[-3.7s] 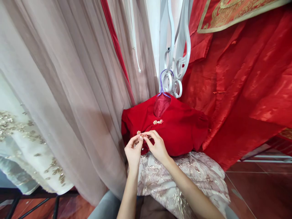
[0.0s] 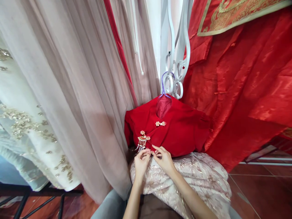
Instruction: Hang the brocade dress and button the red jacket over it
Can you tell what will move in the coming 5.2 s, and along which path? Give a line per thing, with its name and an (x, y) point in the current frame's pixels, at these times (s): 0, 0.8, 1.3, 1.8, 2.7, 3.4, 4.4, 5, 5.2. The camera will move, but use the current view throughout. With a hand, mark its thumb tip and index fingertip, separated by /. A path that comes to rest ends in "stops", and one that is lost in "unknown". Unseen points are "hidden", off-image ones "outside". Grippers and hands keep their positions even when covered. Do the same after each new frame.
left hand: (151, 154)/(150, 152) (150, 153)/(150, 151) (134, 148)/(135, 149) (149, 154)/(149, 152) (150, 153)/(150, 151) (151, 152)/(151, 152) stops
right hand: (154, 154)/(151, 146) (154, 151)/(150, 146) (173, 148)/(170, 149) (158, 157)/(154, 152) (157, 159)/(153, 153) stops

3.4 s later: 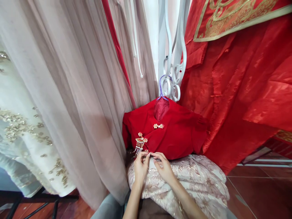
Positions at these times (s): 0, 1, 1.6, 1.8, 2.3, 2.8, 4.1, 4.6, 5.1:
left hand: (149, 155)/(149, 154) (149, 155)/(149, 154) (150, 154)/(149, 153) (150, 154)/(149, 153) (149, 156)/(149, 157) (141, 142)/(141, 140) (160, 128)/(161, 126) (160, 128)/(158, 128) (159, 126)/(158, 128)
right hand: (155, 160)/(151, 154) (154, 160)/(151, 155) (154, 161)/(151, 154) (154, 161)/(153, 154) (153, 161)/(152, 155) (155, 161)/(153, 155) (155, 160)/(153, 155) (155, 161)/(153, 155) (159, 150)/(158, 150)

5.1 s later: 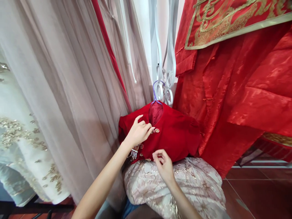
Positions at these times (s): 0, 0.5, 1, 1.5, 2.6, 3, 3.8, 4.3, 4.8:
red velvet jacket: (161, 133) (158, 123) (156, 120) (154, 123) (151, 130) (154, 131) stops
pale pink brocade dress: (174, 185) (174, 185) (174, 185) (174, 185) (170, 175) (168, 173) (169, 173) (169, 175) (170, 173)
left hand: (153, 130)/(153, 131) (135, 134)/(125, 128) (114, 127)/(115, 116) (118, 118)/(118, 117) (132, 151)/(134, 153) (131, 120)/(133, 119) (120, 136)/(121, 135) (139, 123)/(139, 124) (137, 120)/(137, 122)
right hand: (153, 154)/(153, 154) (156, 136)/(172, 128) (181, 122)/(188, 121) (183, 115)/(183, 123) (184, 115)/(183, 115) (185, 115)/(185, 115) (202, 126)/(202, 126) (204, 123)/(204, 124) (207, 123)/(209, 124)

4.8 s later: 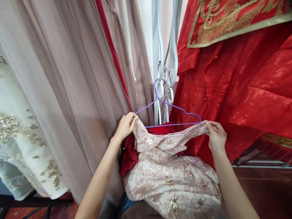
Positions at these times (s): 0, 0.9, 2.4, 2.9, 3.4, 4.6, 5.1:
red velvet jacket: (154, 130) (154, 130) (155, 131) (154, 129) (158, 123) stops
left hand: (137, 118)/(137, 120) (127, 121)/(128, 120) (130, 136)/(130, 136) (128, 123)/(129, 122) (131, 111)/(129, 114) (127, 118)/(120, 117) (131, 114)/(125, 113)
right hand: (207, 123)/(208, 123) (184, 114)/(182, 113) unknown

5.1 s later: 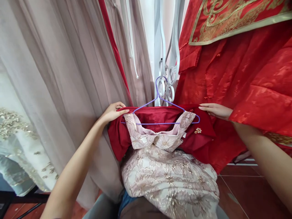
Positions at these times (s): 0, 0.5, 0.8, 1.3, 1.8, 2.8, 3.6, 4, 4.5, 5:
red velvet jacket: (158, 119) (160, 120) (159, 118) (160, 119) (159, 117) (158, 129) stops
left hand: (131, 112)/(126, 111) (136, 115)/(129, 114) (137, 117)/(131, 115) (135, 118)/(129, 115) (129, 106)/(127, 105) (153, 131)/(154, 121) (156, 127)/(155, 125) (158, 127)/(156, 127) (158, 128)/(157, 130) (157, 128)/(158, 129)
right hand: (198, 110)/(197, 111) (189, 106)/(192, 104) (189, 95)/(191, 102) (198, 111)/(197, 104) (192, 114)/(185, 118) (161, 126)/(166, 122) (161, 126)/(161, 124) stops

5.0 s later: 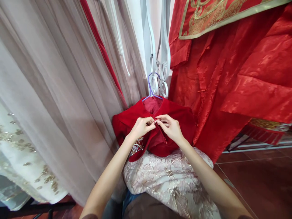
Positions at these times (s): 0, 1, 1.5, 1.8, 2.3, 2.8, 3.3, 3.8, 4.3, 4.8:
left hand: (154, 125)/(154, 127) (144, 137)/(155, 138) (150, 145)/(150, 143) (140, 140)/(134, 140) (138, 137)/(134, 137) (138, 138)/(134, 137) (137, 137)/(137, 137) (140, 139)/(137, 137) (139, 139)/(139, 137) (136, 144)/(135, 143)
right hand: (158, 122)/(156, 119) (156, 140)/(160, 138) (152, 145)/(152, 141) (151, 145)/(149, 143) (144, 138)/(141, 137) (145, 138)/(141, 137) (143, 138)/(139, 138) (142, 138)/(138, 137) (142, 136)/(139, 135) (147, 142)/(144, 142)

